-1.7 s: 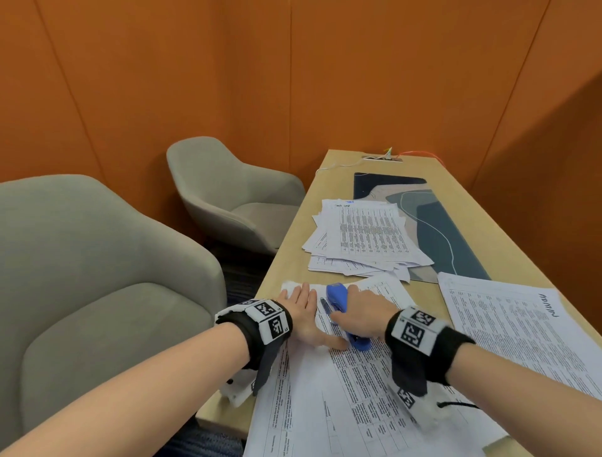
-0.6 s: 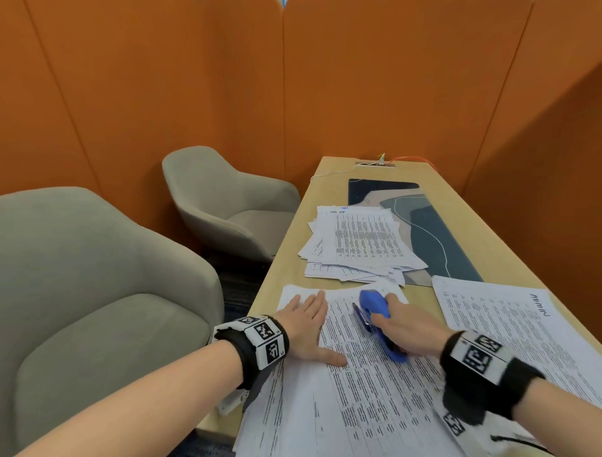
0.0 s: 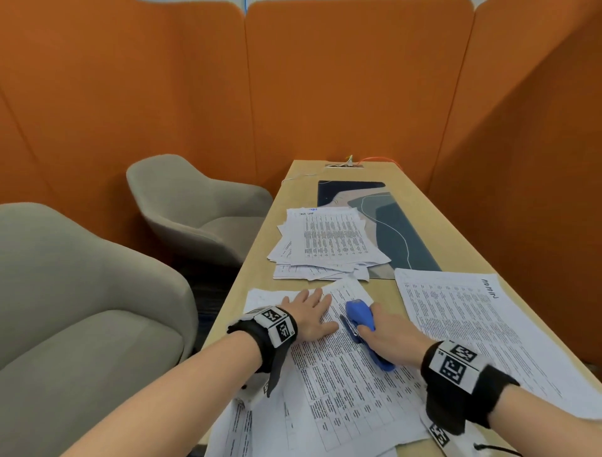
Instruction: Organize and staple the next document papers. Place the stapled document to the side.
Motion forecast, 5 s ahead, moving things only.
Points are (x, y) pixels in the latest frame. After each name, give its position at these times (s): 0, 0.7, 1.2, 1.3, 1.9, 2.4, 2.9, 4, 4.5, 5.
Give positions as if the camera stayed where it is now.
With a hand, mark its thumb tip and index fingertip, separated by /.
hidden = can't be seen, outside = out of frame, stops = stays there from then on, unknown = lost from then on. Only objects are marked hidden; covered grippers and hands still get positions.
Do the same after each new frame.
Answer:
blue stapler: (364, 330) (350, 310) (340, 302) (344, 307) (339, 298) (329, 287) (347, 269) (402, 302) (413, 309) (413, 309)
left hand: (337, 326)/(329, 295) (342, 351)/(317, 293) (344, 352)/(317, 295) (344, 351)/(317, 294) (345, 355)/(314, 293) (346, 354)/(313, 292) (332, 281)/(339, 282) (337, 250)/(337, 251) (557, 278)/(562, 280) outside
right hand: (360, 323)/(368, 316) (347, 311)/(355, 300) (343, 307)/(348, 303) (334, 307)/(350, 292) (342, 305)/(352, 298) (334, 294)/(343, 286) (350, 278)/(354, 262) (404, 303)/(414, 303) outside/(601, 265) outside

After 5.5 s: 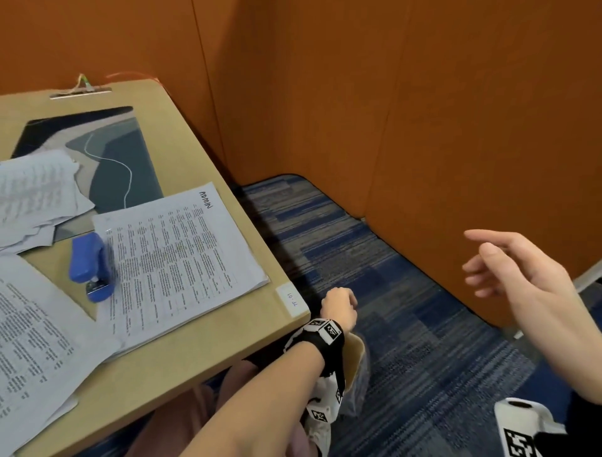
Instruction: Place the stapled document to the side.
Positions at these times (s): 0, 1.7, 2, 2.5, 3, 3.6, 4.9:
set of printed sheets with tables: (38, 344) outside outside outside outside outside outside
left hand: (346, 306)/(357, 307) outside outside outside outside outside outside
right hand: (484, 245)/(462, 235) (1, 306)/(29, 304) outside/(12, 246) outside outside outside outside

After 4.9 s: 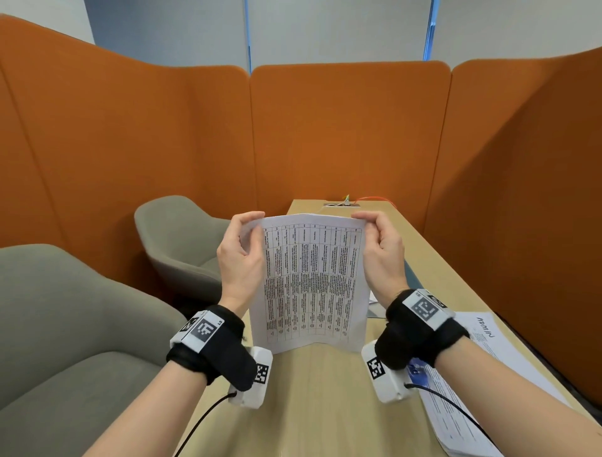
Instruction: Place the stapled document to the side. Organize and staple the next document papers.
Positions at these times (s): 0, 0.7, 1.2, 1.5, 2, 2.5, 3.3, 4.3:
blue stapler: (418, 374) (418, 374) (418, 374) (418, 374) (418, 374) (389, 310) (290, 295) (281, 291)
set of printed sheets with tables: (309, 283) (330, 359) (328, 398) stops
left hand: (259, 225)/(265, 215) (282, 269)/(286, 264) (279, 334)/(281, 329) (276, 342)/(278, 338) (273, 340)/(272, 332) (275, 337)/(274, 329) (283, 323)/(279, 318) (300, 333)/(294, 330)
right hand: (370, 222)/(352, 216) (372, 268)/(361, 262) (372, 324)/(364, 319) (374, 326)/(364, 322) (384, 302)/(380, 291) (399, 312)/(406, 324) (279, 284)/(285, 303) (272, 278)/(280, 304)

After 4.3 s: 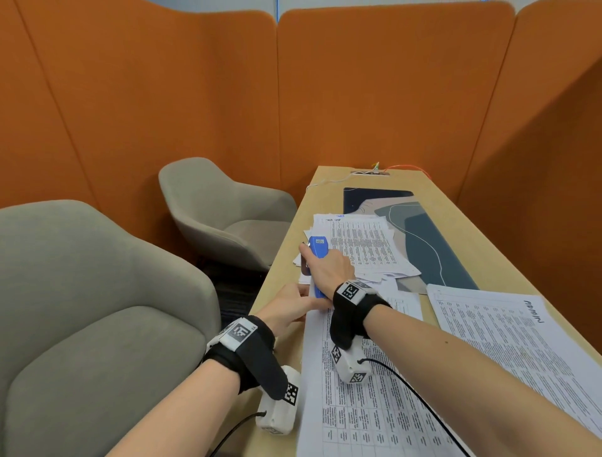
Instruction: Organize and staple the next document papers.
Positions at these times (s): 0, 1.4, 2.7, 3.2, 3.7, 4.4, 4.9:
blue stapler: (318, 259) outside (537, 310) (500, 316) (430, 361) (419, 358) (361, 347)
set of printed sheets with tables: (372, 377) (500, 346) (512, 348) stops
set of printed sheets with handwritten heading: (359, 243) (359, 243) (370, 267) (368, 351) (360, 382) (361, 377) (350, 394)
left hand: (332, 304)/(326, 301) (380, 270)/(375, 255) (342, 243)/(347, 242) (358, 383)/(351, 352) (314, 327)/(311, 296) (314, 319)/(318, 302) (318, 361)/(302, 304)
right hand: (303, 245)/(311, 273) (544, 304)/(554, 333) (469, 273)/(462, 299) (450, 255)/(443, 275) (382, 310)/(384, 333) (376, 333)/(385, 341) (341, 330)/(357, 329)

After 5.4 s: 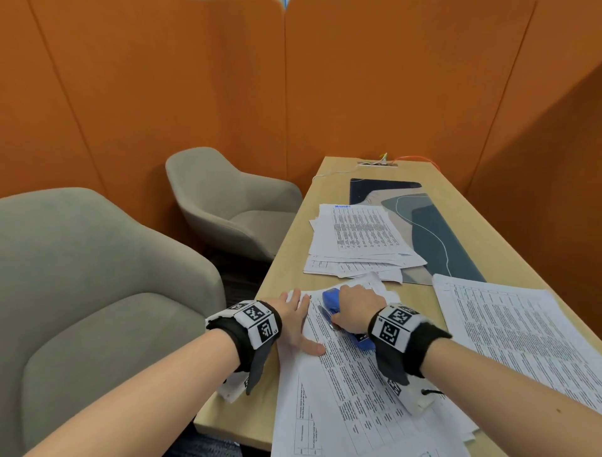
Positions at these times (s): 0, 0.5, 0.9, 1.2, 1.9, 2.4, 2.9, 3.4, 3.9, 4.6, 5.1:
blue stapler: (337, 309) (330, 309) (331, 309) (330, 309) (335, 305) (338, 314) (330, 302) (325, 299) (326, 300) (325, 295) (405, 336)
set of printed sheets with handwritten heading: (353, 377) (353, 377) (353, 377) (353, 377) (353, 377) (353, 377) (353, 377) (353, 377) (353, 377) (353, 377) (363, 371)
left hand: (322, 351)/(308, 292) (324, 353)/(309, 294) (323, 352)/(309, 293) (323, 353)/(308, 294) (324, 352)/(308, 294) (327, 351)/(309, 289) (341, 365)/(309, 294) (333, 365)/(300, 290) (333, 362)/(299, 288) (332, 364)/(300, 289) (359, 332)/(343, 300)
right hand: (333, 309)/(343, 305) (326, 307)/(337, 303) (326, 306)/(337, 300) (325, 306)/(336, 301) (336, 309)/(341, 302) (327, 314)/(340, 306) (328, 302)/(342, 300) (325, 299)/(336, 294) (324, 299)/(338, 293) (323, 286)/(336, 282) (402, 323)/(415, 323)

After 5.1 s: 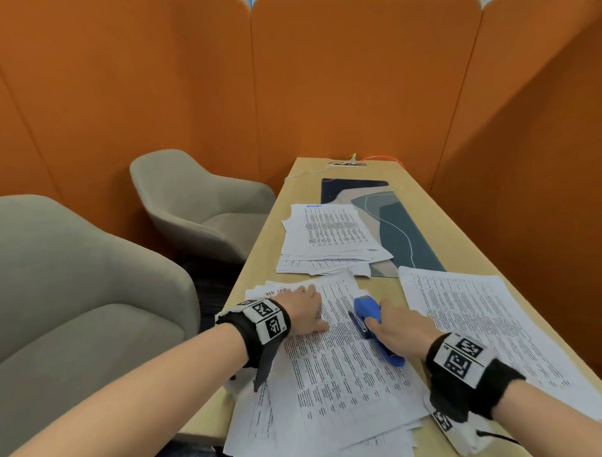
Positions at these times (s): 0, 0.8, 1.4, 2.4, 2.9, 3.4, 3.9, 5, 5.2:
blue stapler: (373, 326) (363, 307) (357, 298) (356, 300) (348, 285) (356, 278) (366, 276) (399, 320) (399, 320)
set of printed sheets with handwritten heading: (334, 363) (350, 369) stops
left hand: (329, 326)/(315, 296) (351, 339)/(333, 284) (352, 341)/(333, 285) (361, 345)/(329, 285) (361, 343)/(330, 284) (351, 290)/(347, 289) (355, 278)/(354, 275) (365, 232)/(361, 239) (483, 253)/(487, 257)
right hand: (369, 314)/(381, 313) (362, 302)/(373, 299) (363, 299)/(365, 299) (354, 299)/(365, 294) (349, 288)/(360, 283) (353, 278)/(365, 276) (366, 279)/(375, 273) (402, 282)/(420, 284) (540, 271)/(535, 257)

